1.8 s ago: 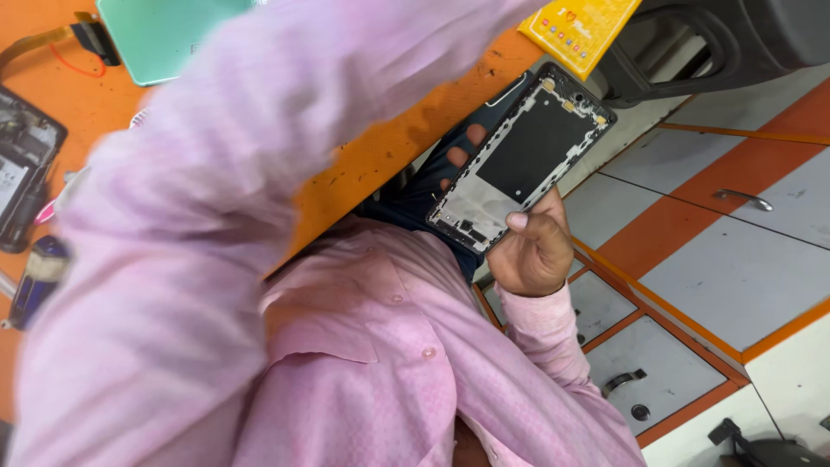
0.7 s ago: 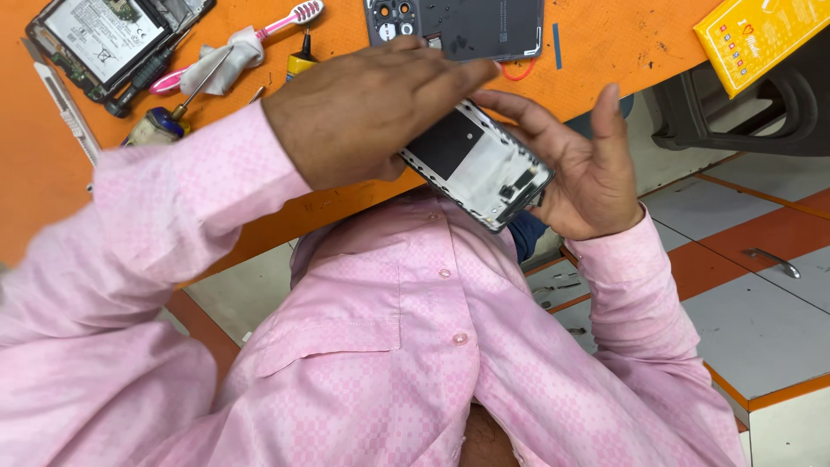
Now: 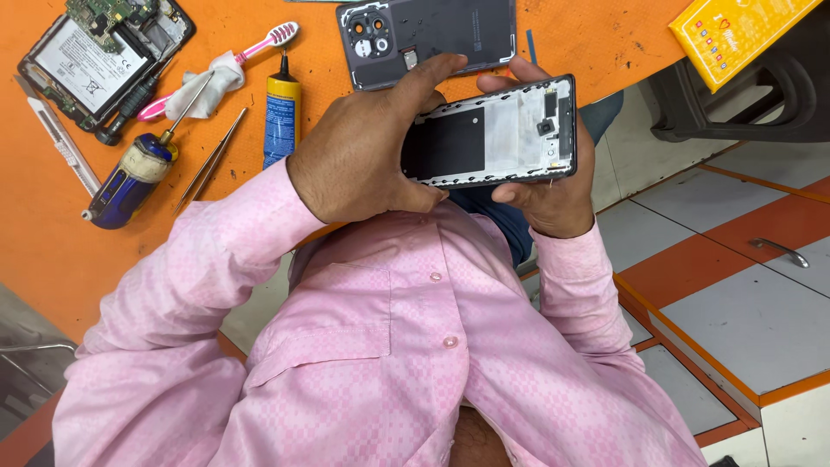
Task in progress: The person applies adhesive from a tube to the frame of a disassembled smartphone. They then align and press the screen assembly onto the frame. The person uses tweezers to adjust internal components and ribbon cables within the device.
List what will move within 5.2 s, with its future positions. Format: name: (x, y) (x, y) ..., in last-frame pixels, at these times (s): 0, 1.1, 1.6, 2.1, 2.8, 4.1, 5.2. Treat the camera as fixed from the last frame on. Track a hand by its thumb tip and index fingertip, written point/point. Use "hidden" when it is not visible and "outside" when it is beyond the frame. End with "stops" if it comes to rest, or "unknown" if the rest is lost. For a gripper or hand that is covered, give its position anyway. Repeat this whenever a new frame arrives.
smartphone frame with battery: (480, 135) (604, 160) (613, 164) (599, 158) (563, 167) (480, 141) (478, 138)
black screen panel with copper backing: hidden hidden hidden hidden (461, 50) (460, 118) (475, 132)
right hand: (499, 199)/(523, 71) (617, 217)/(659, 117) (630, 219)/(668, 120) (610, 212)/(652, 115) (576, 209)/(614, 120) (500, 198)/(534, 87) (492, 203)/(518, 90)

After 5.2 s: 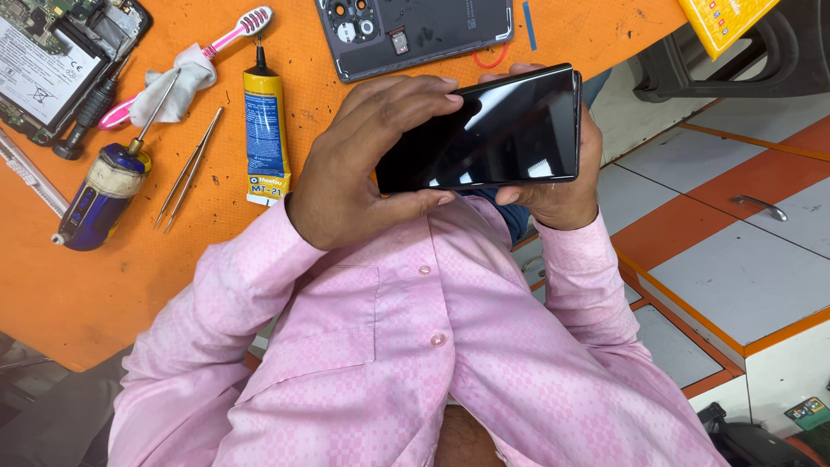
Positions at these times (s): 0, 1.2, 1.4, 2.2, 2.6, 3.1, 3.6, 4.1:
smartphone frame with battery: (480, 137) (480, 137) (479, 136) (477, 139) (480, 135) (478, 136) (482, 131) (508, 150)
black screen panel with copper backing: (476, 131) (477, 133) (479, 133) (477, 138) (479, 134) (478, 135) (482, 130) (508, 153)
left hand: (445, 201)/(450, 100) (444, 204)/(464, 124) (443, 204)/(466, 126) (442, 208)/(472, 134) (445, 203)/(471, 133) (445, 209)/(469, 136) (452, 196)/(475, 133) (445, 181)/(497, 149)
right hand: (498, 206)/(518, 80) (493, 208)/(513, 83) (494, 208)/(514, 82) (493, 210)/(509, 83) (496, 203)/(508, 80) (492, 202)/(505, 72) (500, 200)/(517, 63) (573, 170)/(551, 98)

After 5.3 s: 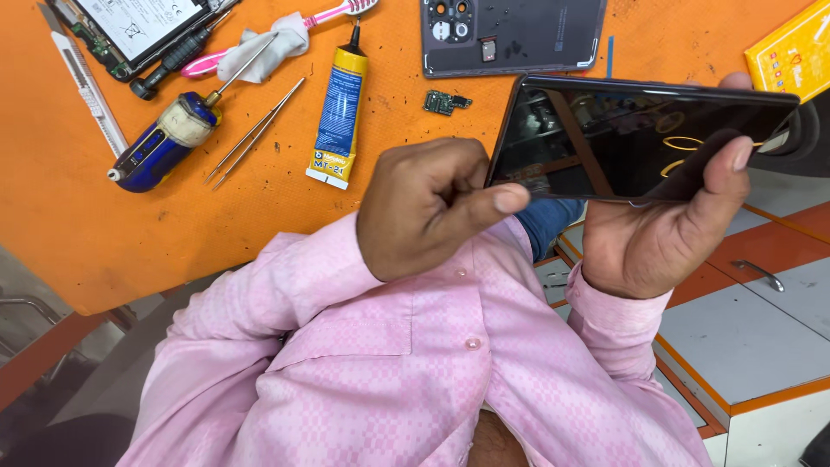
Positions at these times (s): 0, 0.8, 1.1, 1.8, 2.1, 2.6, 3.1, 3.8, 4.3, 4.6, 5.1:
smartphone frame with battery: (635, 140) (631, 150) (629, 155) (635, 135) (624, 168) (583, 125) (555, 115) (529, 111) (548, 112) (652, 110) (677, 124)
black screen panel with copper backing: (635, 143) (631, 153) (629, 159) (635, 137) (625, 172) (583, 125) (555, 112) hidden hidden hidden hidden
left hand: (518, 197)/(461, 201) (524, 189)/(463, 224) (521, 187)/(469, 224) (515, 212)/(484, 118) (489, 246)/(505, 113) (506, 178)/(562, 119) (554, 161)/(629, 139) (492, 148)/(448, 16) (473, 168)/(419, 58) (364, 124)/(382, 74) (439, 114)/(458, 44)
right hand: (735, 156)/(715, 108) (733, 173)/(714, 128) (731, 174)/(713, 129) (734, 158)/(720, 113) (728, 174)/(708, 135) (691, 119)/(659, 76) (689, 139)/(642, 139) (606, 145)/(569, 109) (539, 153)/(554, 123) (639, 152)/(650, 127) (658, 164)/(667, 133)

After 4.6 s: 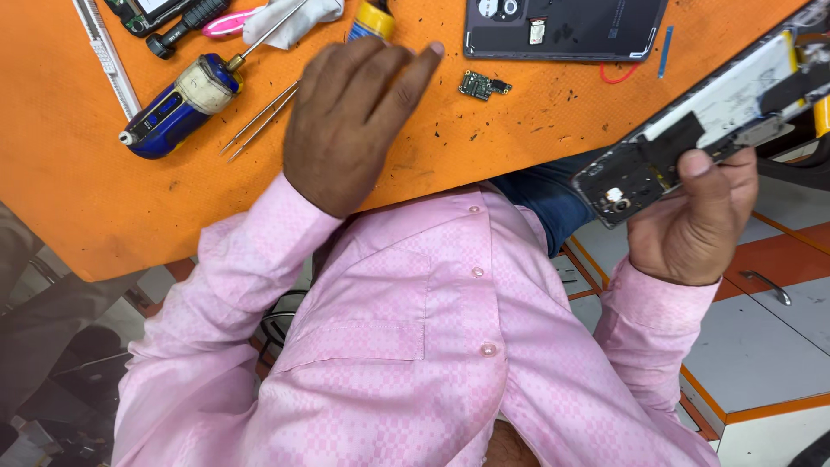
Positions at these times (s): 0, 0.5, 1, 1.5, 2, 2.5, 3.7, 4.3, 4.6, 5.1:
smartphone frame with battery: (711, 114) (734, 132) (675, 132) (483, 122) (489, 112) (478, 115) stops
small green circuit board: (482, 86) (500, 72) (540, 31) (540, 31) (540, 31) (540, 31) (477, 37) (445, 29) (450, 40) (435, 49)
dark grey phone back cover: (564, 21) (564, 21) (619, 37) (595, 1) stops
left hand: (395, 103)/(424, 48) (475, 98)/(511, 21) (502, 45)/(490, 15) (393, 87)/(365, 25) (403, 105)/(394, 38) (399, 99)/(390, 34) (389, 77)/(384, 42) (420, 48)/outside (426, 56)/outside (429, 61)/(428, 3)
right hand: (689, 159)/(702, 133) (706, 173)/(718, 141) (642, 169)/(667, 138) (499, 154)/(494, 121) (504, 144)/(528, 85) (518, 120)/(542, 74) (522, 64)/(508, 45) (507, 55)/(490, 37) (512, 60)/(496, 41) (500, 90)/(473, 76)

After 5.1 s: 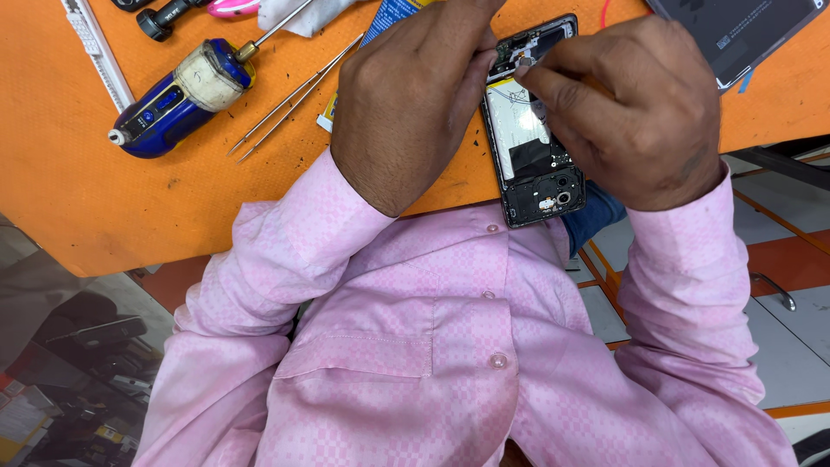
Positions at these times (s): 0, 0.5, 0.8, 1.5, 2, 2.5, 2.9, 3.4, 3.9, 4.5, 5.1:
small green circuit board: (499, 54) (495, 68) (496, 66) (508, 64) (509, 58) (501, 60) (510, 55) (517, 52) (517, 51) stops
left hand: (482, 58)/outside (483, 52)/outside (470, 78)/(499, 19) (470, 83)/(496, 37) (469, 85)/(494, 33) (469, 84)/(494, 30) (476, 81)/(494, 34) (472, 101)/(496, 58) (468, 118)/(487, 61) (468, 109)/(485, 62) (464, 109)/(481, 59)
right hand: (561, 96)/(533, 80) (527, 105)/(523, 90) (533, 102)/(517, 78) (545, 109)/(520, 75) (548, 109)/(528, 68) (527, 121)/(505, 62) (523, 133)/(502, 77) (526, 137)/(511, 85) (525, 137)/(515, 85) (572, 81)/(567, 46) (553, 36)/(556, 15)

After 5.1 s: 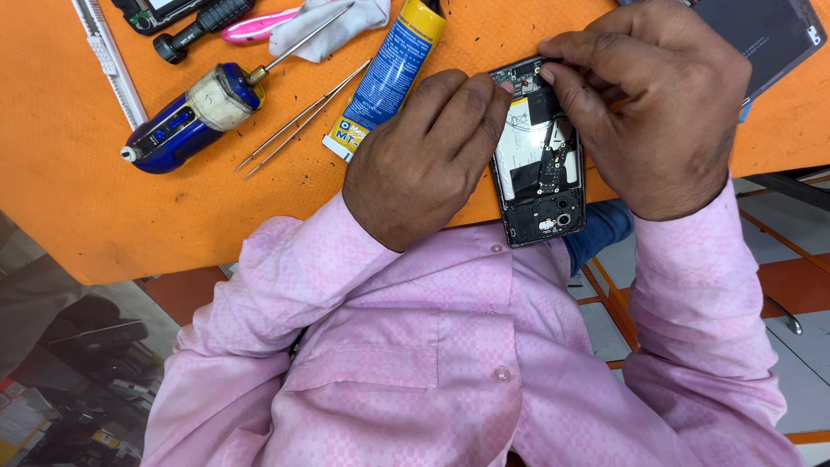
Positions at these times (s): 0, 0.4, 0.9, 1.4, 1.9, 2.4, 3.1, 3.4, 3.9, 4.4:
smartphone frame with battery: (537, 153) (537, 153) (537, 153) (539, 142) (532, 169) (549, 191) (531, 213) (530, 222) (549, 228) (552, 218)
small green circuit board: (524, 80) (521, 79) (523, 69) (522, 72) (515, 86) (568, 102) (543, 136) (547, 148) (562, 170) (568, 147)
left hand: (474, 135)/(491, 90) (473, 135)/(492, 88) (474, 132)/(490, 81) (477, 132)/(494, 80) (479, 148)/(498, 93) (513, 166)/(498, 60) (544, 140)/(527, 158) (549, 149)/(528, 164) (567, 174)/(538, 180) (563, 149)/(535, 174)
right hand: (561, 70)/(564, 52) (559, 68)/(564, 54) (621, 110)/(641, 87) (604, 204)/(638, 165) (537, 183)/(536, 146) (530, 222)/(556, 157) (505, 241)/(544, 173) (582, 213)/(602, 159) (601, 182)/(612, 163) (620, 183)/(611, 132)

